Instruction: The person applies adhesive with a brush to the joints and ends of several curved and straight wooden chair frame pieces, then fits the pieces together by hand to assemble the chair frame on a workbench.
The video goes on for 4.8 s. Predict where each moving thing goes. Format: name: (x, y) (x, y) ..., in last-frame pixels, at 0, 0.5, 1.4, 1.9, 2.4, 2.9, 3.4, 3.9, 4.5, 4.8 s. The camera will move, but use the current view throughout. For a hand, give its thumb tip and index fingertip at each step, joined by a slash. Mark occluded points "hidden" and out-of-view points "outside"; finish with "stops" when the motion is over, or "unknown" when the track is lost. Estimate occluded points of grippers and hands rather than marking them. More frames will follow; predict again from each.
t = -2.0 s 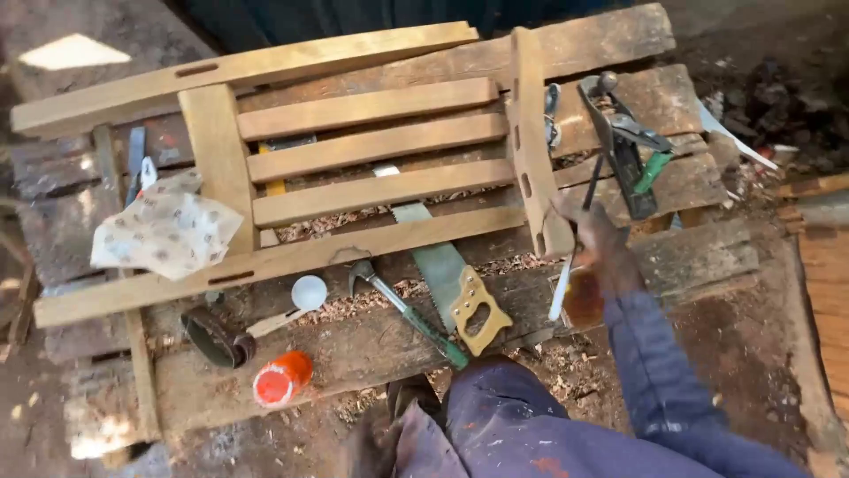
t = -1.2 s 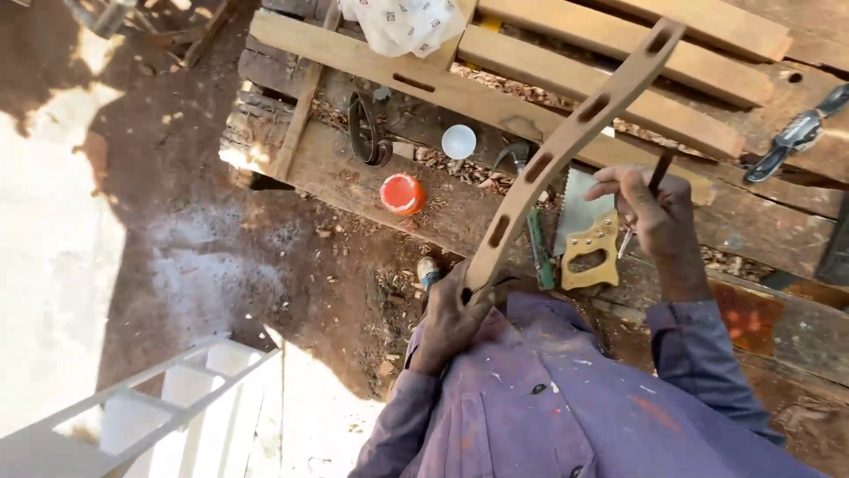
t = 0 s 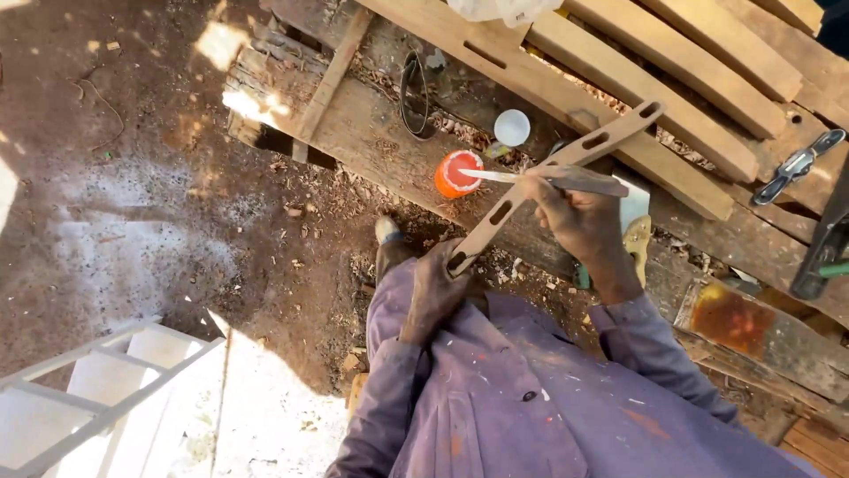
long thin glue applicator: (547, 182) (507, 168) (567, 175) (568, 188) (576, 199) (565, 199) (585, 179) (554, 244) (561, 240) (554, 237)
left hand: (471, 271)/(465, 238) (471, 269)/(464, 236) (459, 258)/(453, 225) (456, 247)/(444, 217) (460, 239)/(449, 217) (462, 240)/(453, 220) (467, 248)/(457, 228) (457, 252)/(461, 228) (461, 254)/(459, 226) (465, 250)/(463, 227)
right hand: (534, 184)/(532, 181) (478, 160)/(481, 162) (584, 162)/(571, 172) (593, 172)/(574, 179) (580, 188)/(567, 191) (558, 193)/(546, 200) (591, 157)/(576, 173) (534, 238)/(527, 248) (549, 233)/(535, 242) (533, 232)/(521, 241)

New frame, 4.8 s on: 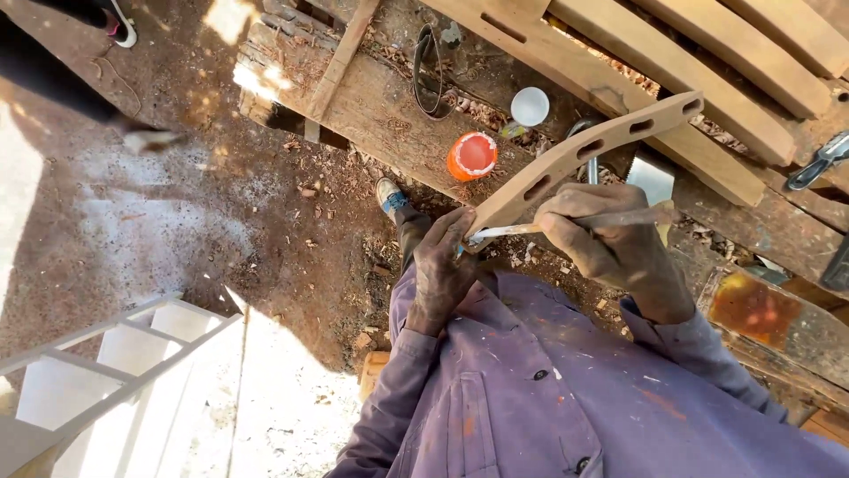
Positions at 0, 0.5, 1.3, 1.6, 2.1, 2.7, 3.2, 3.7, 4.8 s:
long thin glue applicator: (568, 223) (622, 200) (608, 220) (602, 216) (553, 193) (589, 170) (549, 177) (554, 159) (623, 145)
left hand: (476, 233)/(475, 210) (469, 243)/(469, 214) (484, 253)/(470, 218) (486, 251)/(469, 216) (486, 249)/(471, 217) (477, 243)/(471, 214) (481, 243)/(468, 213) (480, 238)/(466, 206) (471, 242)/(465, 211)
right hand: (546, 217)/(533, 227) (617, 187)/(596, 195) (605, 196)/(587, 223) (594, 193)/(584, 213) (532, 201)/(530, 207) (562, 170)/(559, 178) (517, 178)/(521, 191) (530, 162)/(530, 181) (608, 124)/(599, 138)

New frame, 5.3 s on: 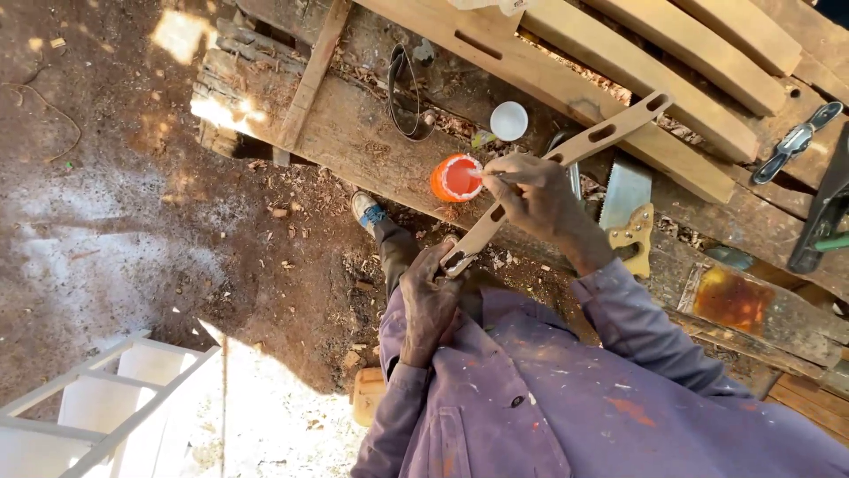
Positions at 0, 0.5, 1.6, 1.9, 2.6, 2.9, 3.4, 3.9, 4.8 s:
long thin glue applicator: (515, 177) (521, 160) (642, 188) (635, 189) (624, 171) (644, 180) (614, 175) (610, 178) (653, 195)
right hand: (486, 174)/(486, 172) (509, 159)/(504, 166) (654, 180)/(634, 183) (638, 178)/(626, 184) (609, 159)/(601, 168) (626, 168)/(615, 178) (585, 164)/(581, 182) (591, 166)/(583, 178) (646, 185)/(634, 198)

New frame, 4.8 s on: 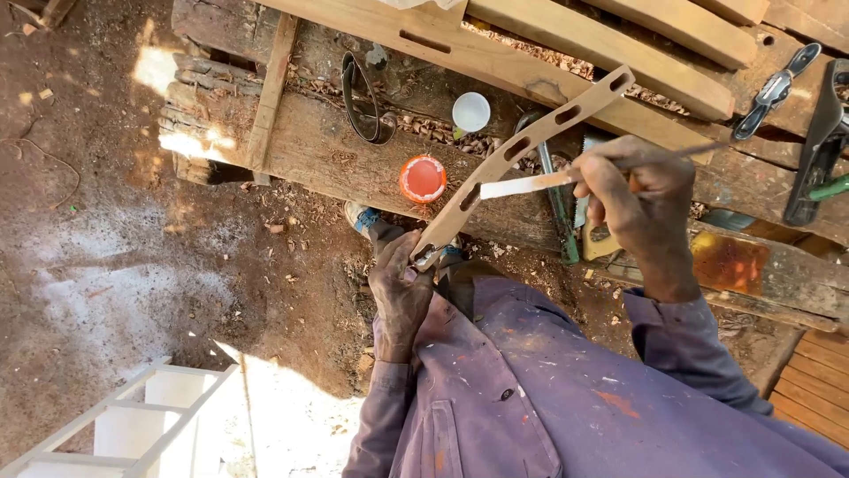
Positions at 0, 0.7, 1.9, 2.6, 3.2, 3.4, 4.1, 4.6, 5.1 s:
curved wooden rail with mortise slots: (513, 151) (519, 153) (519, 154) (517, 144) (515, 147) (512, 149) (511, 151) (505, 150) (489, 142)
long thin glue applicator: (597, 169) (574, 203) (584, 190) (460, 179) (519, 156) (537, 161) (548, 174) (558, 200) (639, 196)
left hand: (439, 255)/(420, 233) (421, 273)/(420, 239) (425, 269)/(418, 241) (413, 248)/(404, 227) (423, 244)/(409, 221) (425, 248)/(408, 223) (423, 245)/(405, 219) (424, 247)/(406, 221) (420, 243)/(400, 220)
right hand: (588, 160)/(579, 173) (551, 207)/(539, 199) (579, 192)/(565, 195) (431, 177)/(427, 175) (533, 148)/(522, 148) (546, 154)/(532, 152) (558, 167)/(543, 164) (585, 193)/(565, 189) (678, 195)/(657, 191)

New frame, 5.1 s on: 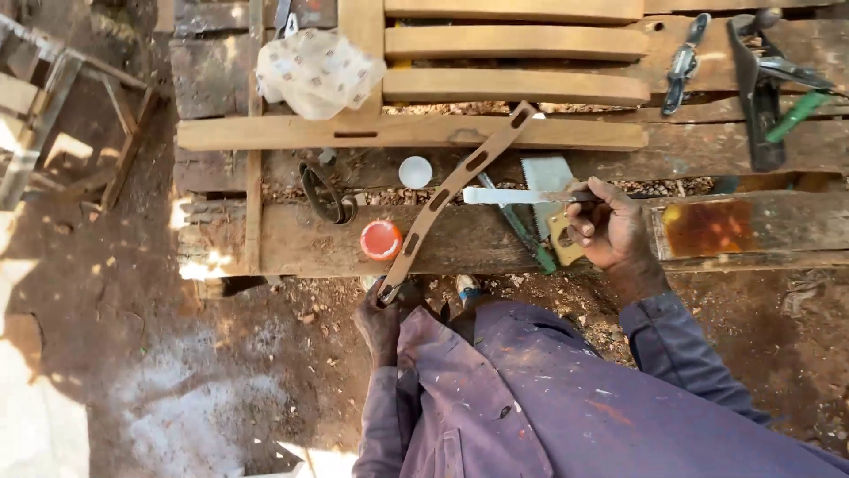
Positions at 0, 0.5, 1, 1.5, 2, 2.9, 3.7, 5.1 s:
curved wooden rail with mortise slots: (447, 190) (448, 184) (451, 196) (499, 208) (493, 217) (578, 192) stops
long thin glue applicator: (564, 197) (577, 198) (594, 214) (623, 217) (696, 184) (756, 159) (805, 139) (772, 151)
left hand: (403, 295)/(381, 280) (401, 289)/(382, 268) (399, 288)/(385, 275) (424, 272)/(402, 251) (425, 266)/(399, 251) (573, 185)/(559, 193) (586, 150)/(587, 122) (601, 149)/(599, 118)
right hand: (597, 185)/(576, 188) (608, 190)/(592, 194) (626, 213)/(611, 213) (652, 216)/(640, 215) (725, 185)/(712, 184) (781, 160)/(762, 154) (800, 135)/(785, 132) (774, 144)/(758, 144)

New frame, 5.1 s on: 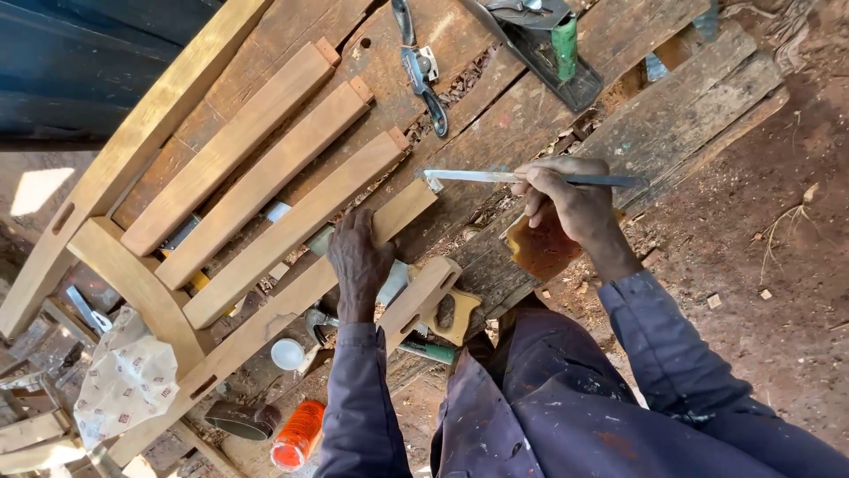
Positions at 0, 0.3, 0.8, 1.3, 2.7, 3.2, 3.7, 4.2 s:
long thin glue applicator: (536, 178) (527, 172) (572, 163) (552, 199) (512, 254) (510, 234) (545, 248) (541, 213)
left hand: (399, 245)/(374, 217) (397, 246)/(372, 216) (394, 246)/(368, 212) (392, 247)/(355, 221) (387, 247)/(353, 216) (387, 254)/(351, 225) (394, 255)/(361, 226) (395, 254)/(364, 225)
right hand: (530, 175)/(519, 173) (526, 170)/(518, 167) (574, 154)/(559, 155) (554, 188)/(539, 189) (528, 259)/(509, 241) (521, 234)/(501, 222) (558, 252)/(542, 238) (528, 209)/(513, 193)

